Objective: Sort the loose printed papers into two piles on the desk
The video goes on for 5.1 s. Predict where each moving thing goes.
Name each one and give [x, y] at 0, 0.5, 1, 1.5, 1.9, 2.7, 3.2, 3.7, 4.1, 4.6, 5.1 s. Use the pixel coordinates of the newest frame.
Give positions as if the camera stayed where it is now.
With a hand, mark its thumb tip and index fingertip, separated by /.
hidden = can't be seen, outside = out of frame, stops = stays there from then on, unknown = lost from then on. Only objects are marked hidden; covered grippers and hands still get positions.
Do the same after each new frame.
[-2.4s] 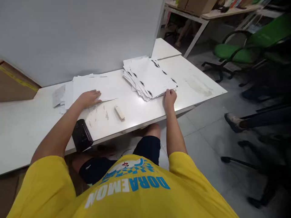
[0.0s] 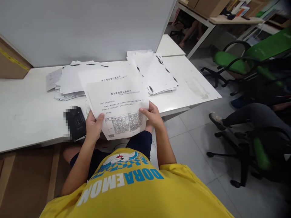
printed notice sheets with QR code: [117, 106] [114, 96] [116, 111] [116, 112] [120, 110] [136, 106] [137, 105] [136, 105] [136, 106] [130, 111] [123, 105]
left hand: [103, 113]/[100, 109] [87, 114]/[81, 108] [100, 112]/[93, 108] [104, 117]/[100, 115] [105, 115]/[101, 111] [106, 116]/[107, 113] [107, 115]/[108, 111] [108, 115]/[108, 111] [110, 117]/[109, 114] [108, 114]/[106, 113] [105, 112]/[103, 112]
right hand: [139, 108]/[138, 102] [136, 99]/[147, 102] [129, 102]/[141, 102] [131, 103]/[144, 101] [142, 108]/[149, 104] [159, 103]/[162, 102] [166, 100]/[166, 100] [167, 99]/[166, 99] [169, 99]/[168, 99] [158, 101]/[158, 100] [162, 101]/[162, 103]

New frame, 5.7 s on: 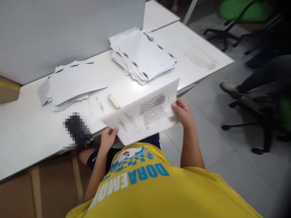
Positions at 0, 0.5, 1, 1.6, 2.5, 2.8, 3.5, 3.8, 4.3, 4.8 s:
printed notice sheets with QR code: [145, 114] [151, 115] [149, 114] [150, 112] [148, 66] [144, 56] [140, 61] stops
certificate sheet with rectangular border: [76, 82] [76, 82] [76, 82] [76, 82] [76, 82] [76, 82] [73, 86] [2, 65] [71, 142] [89, 145]
printed form with black-smudged edge: hidden hidden hidden hidden hidden hidden hidden hidden [74, 87] [71, 100]
left hand: [116, 128]/[114, 126] [118, 113]/[118, 103] [118, 113]/[119, 103] [114, 114]/[121, 104] [110, 116]/[115, 103] [108, 111]/[109, 100] [75, 97]/[78, 96] [22, 101]/[37, 109] [74, 160]/[75, 157] [90, 155]/[89, 151]
right hand: [170, 105]/[172, 104] [175, 105]/[174, 100] [172, 100]/[172, 95] [175, 101]/[173, 94] [169, 81]/[170, 80] [155, 72]/[159, 65] [154, 72]/[161, 65] [153, 72]/[154, 66] [98, 93]/[94, 89] [94, 99]/[92, 101]

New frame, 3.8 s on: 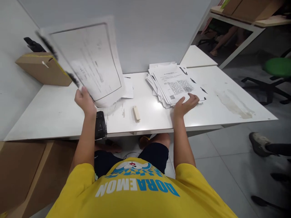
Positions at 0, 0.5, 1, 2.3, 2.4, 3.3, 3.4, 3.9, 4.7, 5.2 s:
certificate sheet with rectangular border: [86, 64] [95, 129] [108, 137] [127, 131] [141, 130] hidden hidden hidden hidden hidden
printed form with black-smudged edge: hidden [111, 88] [108, 97] [134, 115] [143, 124] [153, 125] [154, 133] [167, 138] [172, 136] [198, 134]
left hand: [82, 87]/[87, 95] [89, 145]/[89, 143] [103, 147]/[102, 144] [90, 147]/[84, 136] [95, 146]/[75, 132] [117, 134]/[112, 131] [122, 137]/[117, 130] [139, 141]/[139, 131] [135, 124]/[142, 118] [98, 124]/[94, 122]
right hand: [183, 98]/[186, 94] [127, 99]/[124, 95] [124, 103]/[122, 103] [151, 126]/[155, 125] [163, 122]/[167, 123] [179, 127]/[179, 125] [179, 132]/[178, 131] [190, 135]/[190, 131] [191, 133]/[192, 129] [222, 147]/[226, 141]

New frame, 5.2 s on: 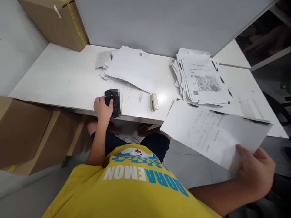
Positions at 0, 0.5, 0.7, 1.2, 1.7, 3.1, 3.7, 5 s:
printed form with black-smudged edge: [211, 132] [215, 124] [218, 120] [217, 118] [219, 114] [239, 108] [241, 111] [236, 110]
right hand: [236, 148]/[239, 144] [237, 139]/[243, 132] [236, 137]/[243, 131] [235, 135]/[241, 130] [234, 134]/[242, 130] [243, 139]/[256, 133] [242, 140]/[253, 133] [234, 138]/[245, 131]

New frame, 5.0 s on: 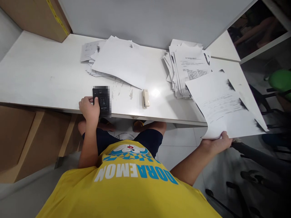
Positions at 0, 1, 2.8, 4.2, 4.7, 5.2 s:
printed form with black-smudged edge: [223, 105] [221, 105] [201, 85] stops
smudged sheets with round stamp: [120, 62] [120, 62] [120, 62] [111, 52] [95, 87] [89, 131]
left hand: [95, 99]/[94, 100] [93, 98]/[94, 100] [103, 74]/[110, 68] [86, 47]/[84, 57] [95, 105]/[102, 100] unknown
right hand: [220, 132]/[229, 125] [218, 130]/[225, 125] [204, 112]/[214, 109] [204, 110]/[207, 107] [129, 124]/[126, 110] [116, 127]/[113, 127]

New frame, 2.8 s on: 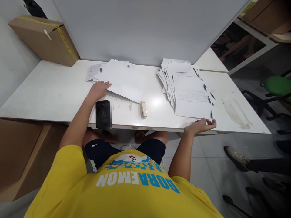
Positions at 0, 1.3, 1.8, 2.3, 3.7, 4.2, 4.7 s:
smudged sheets with round stamp: [121, 81] [113, 74] [99, 101] [93, 141] [172, 139] [173, 137] [174, 137]
left hand: [106, 90]/[112, 85] [93, 71]/[91, 78] [99, 117]/[105, 113] unknown
right hand: [203, 120]/[213, 117] [203, 119]/[205, 115] [129, 134]/[127, 121] [118, 138]/[115, 138] [192, 138]/[190, 134] [194, 133]/[192, 128] [195, 133]/[194, 128]

